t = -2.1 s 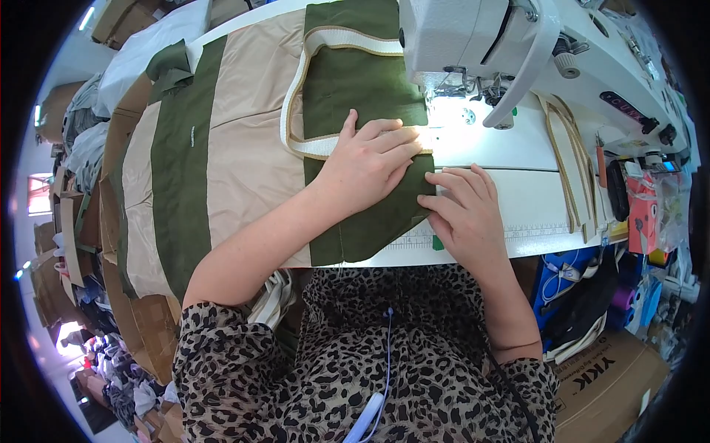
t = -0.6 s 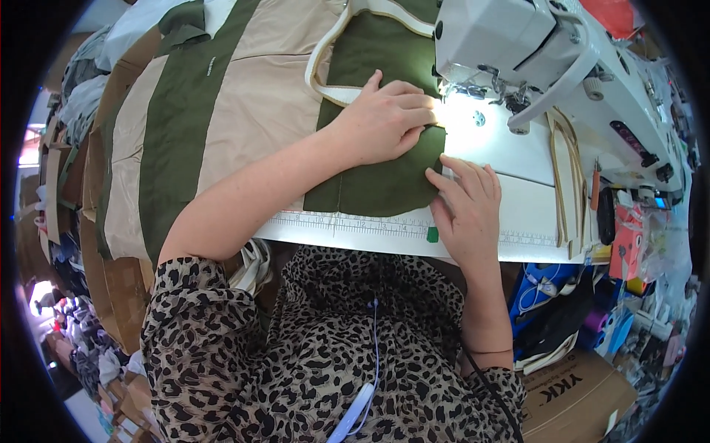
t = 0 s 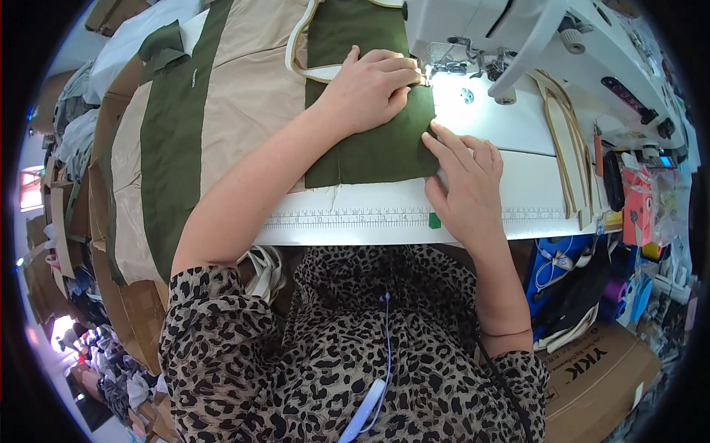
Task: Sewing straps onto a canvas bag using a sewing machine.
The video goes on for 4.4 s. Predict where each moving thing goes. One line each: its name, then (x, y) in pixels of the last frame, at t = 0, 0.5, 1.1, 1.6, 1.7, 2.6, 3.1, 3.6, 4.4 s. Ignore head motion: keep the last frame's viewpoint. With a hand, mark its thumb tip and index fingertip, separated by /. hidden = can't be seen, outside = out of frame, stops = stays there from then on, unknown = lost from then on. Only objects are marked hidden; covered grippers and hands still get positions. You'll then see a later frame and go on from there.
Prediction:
green and beige canvas bag panel: (277, 94) (291, 85) (237, 194) (251, 190) (194, 225) (180, 305) stops
green and beige canvas bag panel: (130, 183) (130, 183) (130, 183) (130, 183) (130, 183) (130, 183) (163, 176) (221, 181) (294, 147)
cream strap with tan edges: (297, 35) (302, 30) (283, 135) (335, 133) (362, 132) (263, 283) stops
left hand: (401, 89)/(416, 78) (398, 85)/(414, 74) (310, 174)/(309, 154) (189, 158)/(183, 153) (150, 217)/(149, 207) (179, 325)/(171, 332) (241, 177)/(229, 171) (365, 182)/(363, 176) (375, 141)/(377, 99)
right hand: (435, 177)/(431, 142) (431, 173)/(433, 139) (381, 186)/(382, 142) (367, 183)/(347, 135) (384, 204)/(388, 126) (324, 251)/(312, 236) (336, 253)/(318, 235) (380, 225)/(370, 196) (545, 87)/(551, 76)

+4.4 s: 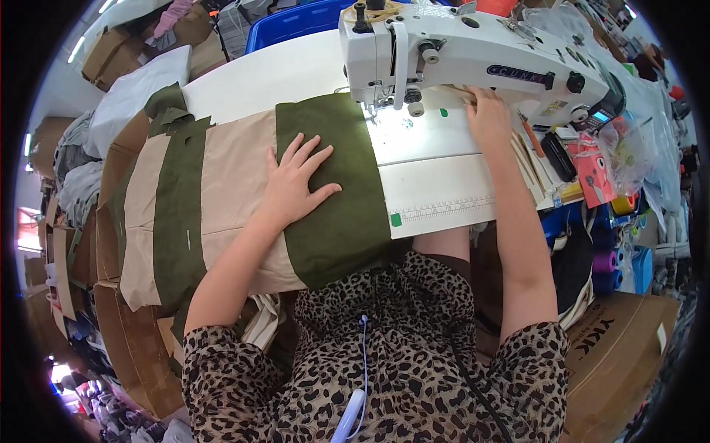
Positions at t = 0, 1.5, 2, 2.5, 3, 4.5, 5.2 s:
green and beige canvas bag panel: (266, 197) (246, 206) (251, 193) (251, 184) (250, 185) (253, 179) (261, 187)
cream strap with tan edges: (508, 138) (346, 233) (359, 206) (359, 211) (358, 209) (362, 202) (362, 204)
left hand: (332, 185)/(327, 150) (343, 194)/(357, 179) (346, 159)/(358, 152) (348, 163)/(360, 154) (349, 161)/(360, 152) (353, 154)/(363, 145) (348, 152)/(357, 144)
right hand: (469, 102)/(472, 90) (400, 252)/(384, 234) (383, 237)/(375, 204) (383, 241)/(375, 206) (381, 241)/(375, 205) (381, 237)/(378, 195) (377, 232)/(376, 192)

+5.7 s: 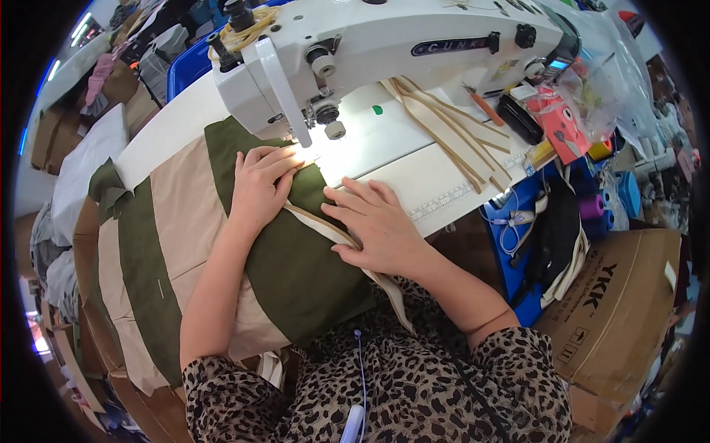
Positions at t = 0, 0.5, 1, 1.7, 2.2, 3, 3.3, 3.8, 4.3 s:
green and beige canvas bag panel: (216, 249) (211, 252) (212, 241) (243, 231) (241, 223) (237, 226) (237, 229) (243, 222) (255, 215)
cream strap with tan edges: (319, 226) (321, 224) (317, 204) (298, 209) (298, 203) (292, 203) (289, 201) stops
left hand: (291, 171)/(299, 160) (292, 173)/(305, 161) (281, 155)/(297, 144) (258, 154)/(274, 139) (264, 152)/(277, 139) (260, 150)/(272, 139) stops
right hand: (340, 248)/(329, 207) (342, 251)/(338, 218) (333, 240)/(329, 195) (312, 233)/(312, 202) (313, 242)/(312, 204) (308, 244)/(314, 212) (309, 238)/(315, 213) stops

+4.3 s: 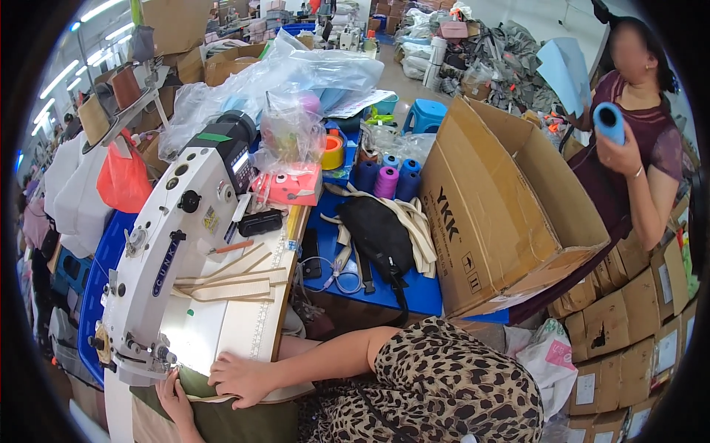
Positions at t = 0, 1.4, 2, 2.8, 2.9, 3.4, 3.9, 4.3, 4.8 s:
green and beige canvas bag panel: (205, 421) outside outside outside outside outside outside outside outside
cream strap with tan edges: (211, 399) (191, 401) (201, 406) (214, 433) (211, 435) outside outside outside (164, 434)
left hand: (175, 382)/(174, 372) (223, 412)/(219, 401) (237, 409)/(223, 393) (240, 435)/(229, 419) (236, 442)/(223, 420) (239, 431)/(224, 410) (241, 407)/(230, 392) (246, 405)/(238, 389) (215, 394)/(211, 383)
right hand: (241, 409)/(229, 395) (247, 410)/(225, 398) (267, 388)/(243, 384) (272, 371)/(259, 374) (262, 371)/(250, 376) (244, 371)/(236, 377) (242, 379)/(231, 382) (279, 384)/(260, 392) (243, 385)/(230, 387)

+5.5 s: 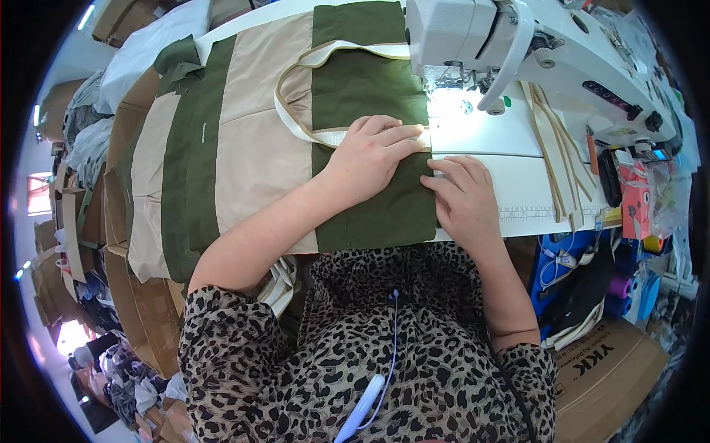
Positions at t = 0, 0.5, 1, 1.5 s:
green and beige canvas bag panel: (280, 133) (279, 130) (285, 113) (283, 117)
cream strap with tan edges: (280, 97) (279, 97) (287, 74) (286, 67)
left hand: (397, 155)/(420, 144) (396, 156)/(419, 145) (399, 130)/(418, 121) (398, 116)/(417, 108)
right hand: (436, 195)/(428, 179) (436, 196)/(429, 181) (435, 173)/(428, 160) (437, 161)/(428, 146)

